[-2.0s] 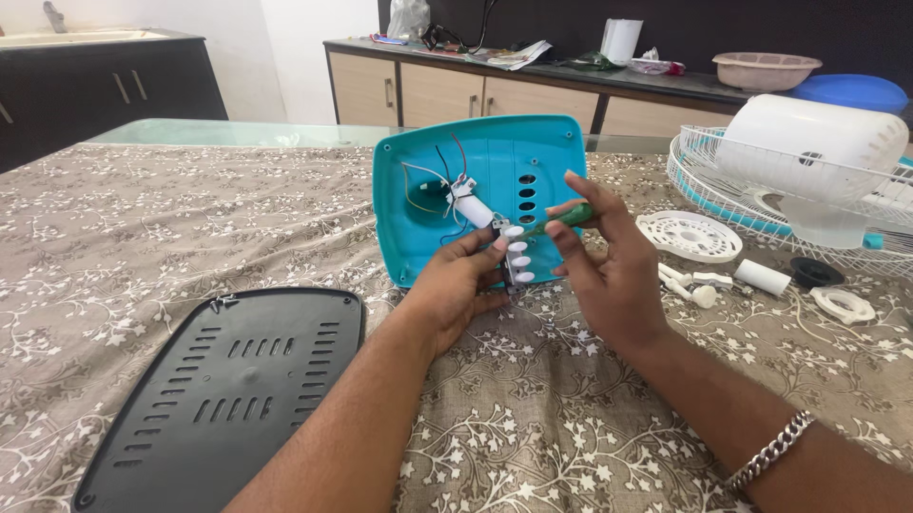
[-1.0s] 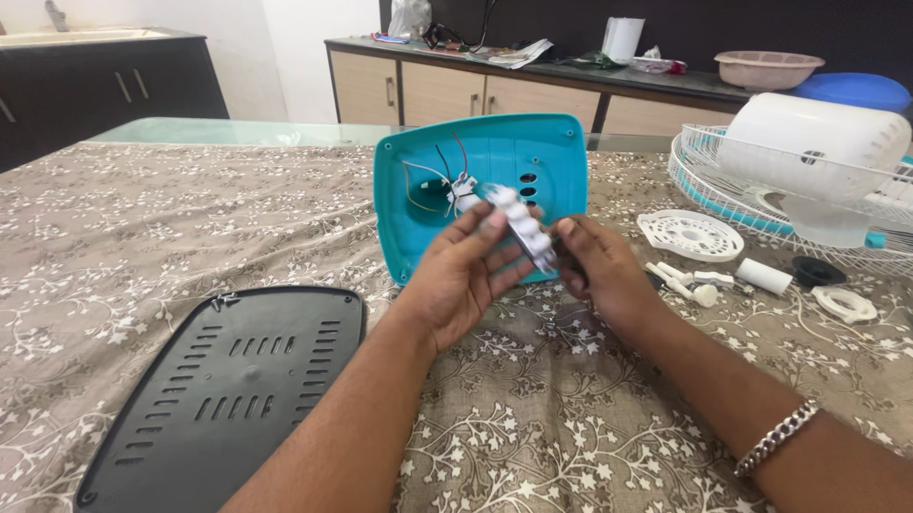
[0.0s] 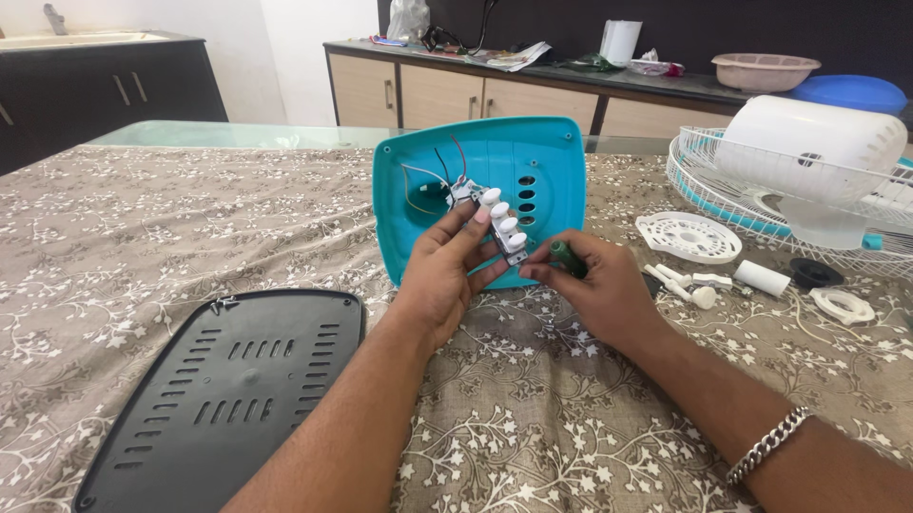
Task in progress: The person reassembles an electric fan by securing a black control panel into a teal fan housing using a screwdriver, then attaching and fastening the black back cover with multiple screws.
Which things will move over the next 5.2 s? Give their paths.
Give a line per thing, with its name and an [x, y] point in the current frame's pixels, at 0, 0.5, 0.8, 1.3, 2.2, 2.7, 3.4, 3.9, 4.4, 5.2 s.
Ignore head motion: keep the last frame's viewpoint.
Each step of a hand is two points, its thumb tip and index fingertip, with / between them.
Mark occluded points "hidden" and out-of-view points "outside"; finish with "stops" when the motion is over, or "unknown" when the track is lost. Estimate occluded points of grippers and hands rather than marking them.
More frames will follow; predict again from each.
black switch panel with white buttons: [504, 225] [509, 236] [512, 245] [521, 237] [536, 243] [552, 213] [540, 207] [538, 212] [532, 210] [536, 194]
green screwdriver: [565, 256] [571, 253] [561, 253] [564, 235] [572, 244] [595, 218] [573, 204] [570, 208] [622, 181] hidden
teal fan housing: [479, 195] [479, 195] [479, 195] [479, 195] [479, 195] [479, 207] stops
left hand: [482, 216]/[492, 201] [494, 221]/[502, 210] [504, 233]/[499, 223] [509, 238]/[501, 223] [441, 204]/[432, 228] [382, 215]/[376, 197] [375, 210]/[371, 192] [378, 211]/[374, 191] [435, 212]/[412, 175] [553, 198]/[526, 155]
right hand: [536, 273]/[539, 266] [529, 273]/[535, 245] [527, 266]/[534, 238] [550, 238]/[537, 241] [531, 260]/[539, 248] [556, 228]/[560, 213] [544, 214]/[555, 218] [536, 217]/[556, 204] [610, 184]/[606, 181] [560, 318]/[562, 302]

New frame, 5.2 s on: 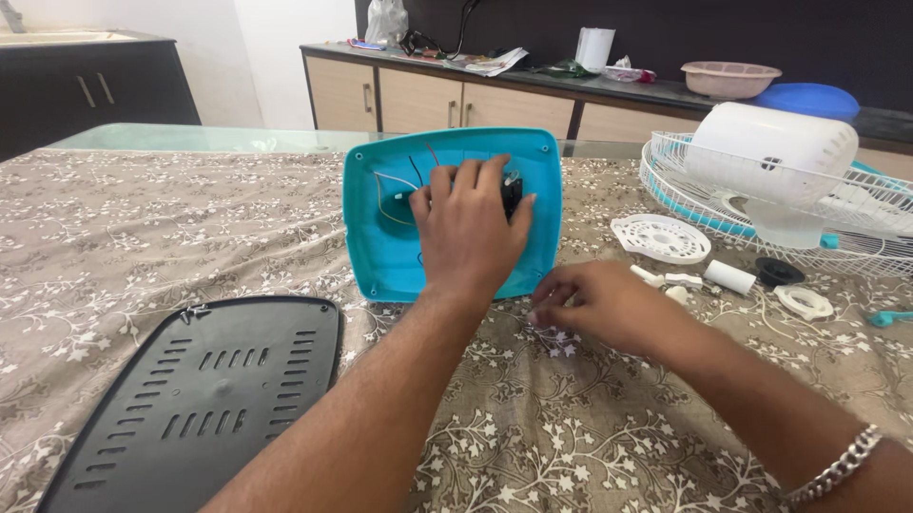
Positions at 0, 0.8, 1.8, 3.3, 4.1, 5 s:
left hand: [528, 202]/[501, 159] [522, 197]/[502, 171] [519, 236]/[498, 175] [511, 223]/[489, 180] stops
right hand: [537, 319]/[539, 304] [530, 329]/[525, 312] [527, 299]/[526, 283] [528, 181]/[516, 176] [512, 170]/[509, 165] [511, 184]/[517, 164]

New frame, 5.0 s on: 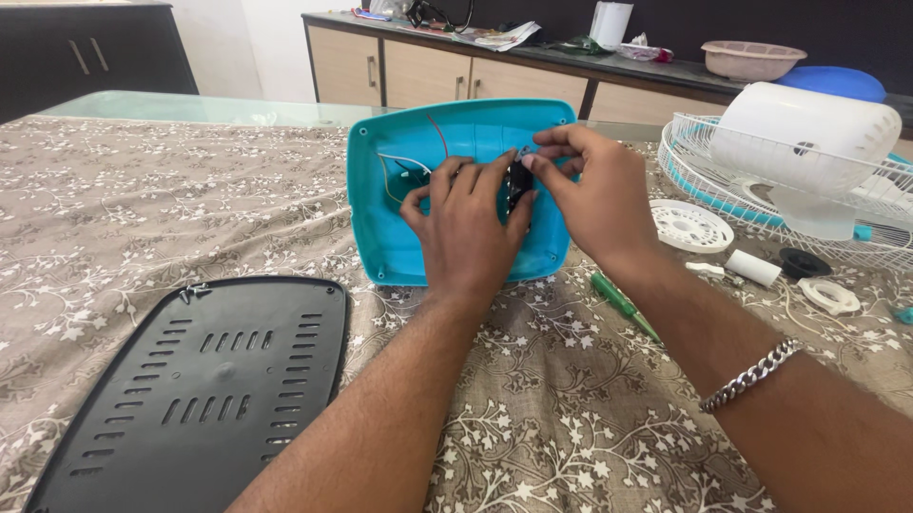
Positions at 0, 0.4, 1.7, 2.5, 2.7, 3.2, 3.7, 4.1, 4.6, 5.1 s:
left hand: [531, 201]/[511, 154] [531, 200]/[512, 154] [534, 219]/[506, 143] stops
right hand: [532, 163]/[539, 141] [540, 163]/[548, 161] [551, 233]/[547, 232] [535, 148]/[531, 151] [535, 150]/[532, 153] [530, 149]/[525, 149] [529, 156]/[535, 149] [529, 157]/[537, 153] [532, 160]/[529, 155] [525, 159]/[530, 146]

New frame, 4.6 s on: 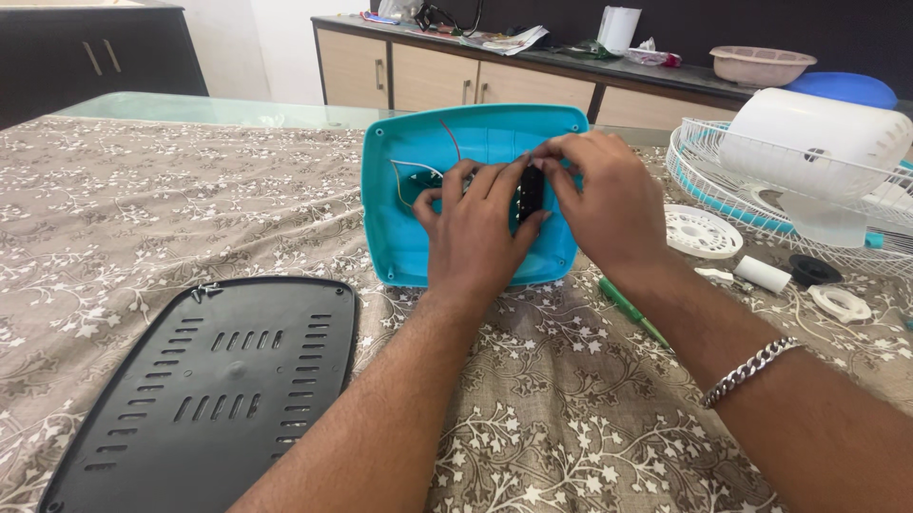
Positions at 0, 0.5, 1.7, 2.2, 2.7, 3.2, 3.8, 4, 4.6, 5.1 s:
green screwdriver: [633, 312] [633, 312] [633, 312] [633, 312] [633, 312] [633, 312] [637, 303] [625, 185] [600, 153] [600, 156]
right hand: [544, 163]/[541, 158] [536, 162]/[542, 149] [536, 162]/[554, 161] [532, 160]/[558, 161] [535, 161]/[550, 149] [568, 139]/[584, 163] [607, 293]/[607, 286] [630, 184]/[620, 183] [586, 164]/[610, 142] [586, 167]/[611, 150]

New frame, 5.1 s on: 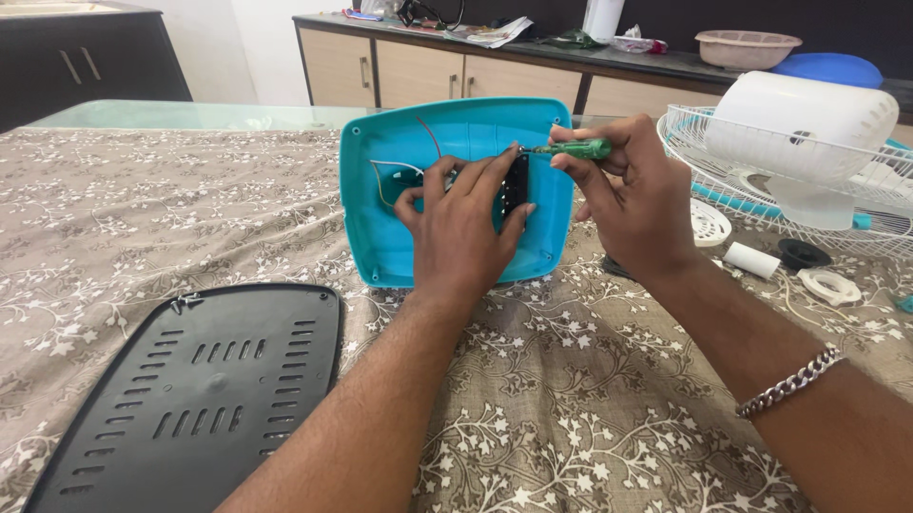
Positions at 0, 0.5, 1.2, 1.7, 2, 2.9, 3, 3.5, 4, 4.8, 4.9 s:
green screwdriver: [571, 148] [565, 143] [560, 148] [552, 147] [558, 142] [552, 141] [538, 147] [544, 146] [551, 141] [572, 150] [573, 149]
left hand: [528, 218]/[514, 149] [529, 217]/[515, 148] [528, 217]/[513, 150] [529, 217]/[515, 149] [527, 217]/[512, 150] [528, 216]/[514, 150] [527, 216]/[513, 150] [494, 157]/[472, 124] [367, 136]/[375, 171] stops
right hand: [566, 160]/[591, 142] [560, 157]/[571, 100] [545, 155]/[551, 110] [568, 163]/[558, 117] [566, 156]/[567, 105] [574, 150]/[562, 107] [553, 149]/[539, 121] [560, 147]/[551, 117] [565, 150]/[545, 117] [563, 159]/[564, 131] [558, 161]/[575, 133]

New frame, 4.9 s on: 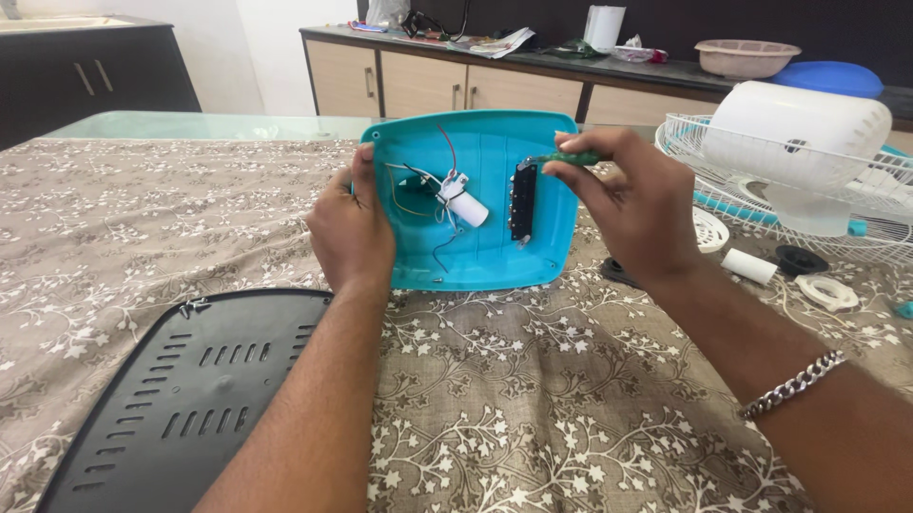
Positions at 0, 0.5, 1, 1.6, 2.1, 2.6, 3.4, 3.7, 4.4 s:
green screwdriver: [568, 158] [578, 167] [544, 158] [540, 170] [575, 177] [588, 261] [589, 264] [587, 263] hidden
left hand: [369, 144]/[376, 178] [372, 146]/[377, 182] [375, 146]/[376, 172] [381, 153]/[379, 183] [355, 144]/[350, 152] [474, 270]/[447, 268] [439, 282]/[430, 277] [448, 286]/[433, 278] [454, 290]/[456, 274]
right hand: [555, 169]/[571, 142] [576, 175]/[585, 170] [559, 162]/[572, 178] [554, 164]/[541, 181] [580, 188]/[577, 179] [572, 267]/[578, 257] [564, 267]/[575, 263] [563, 265]/[572, 259] [571, 255]/[577, 243]

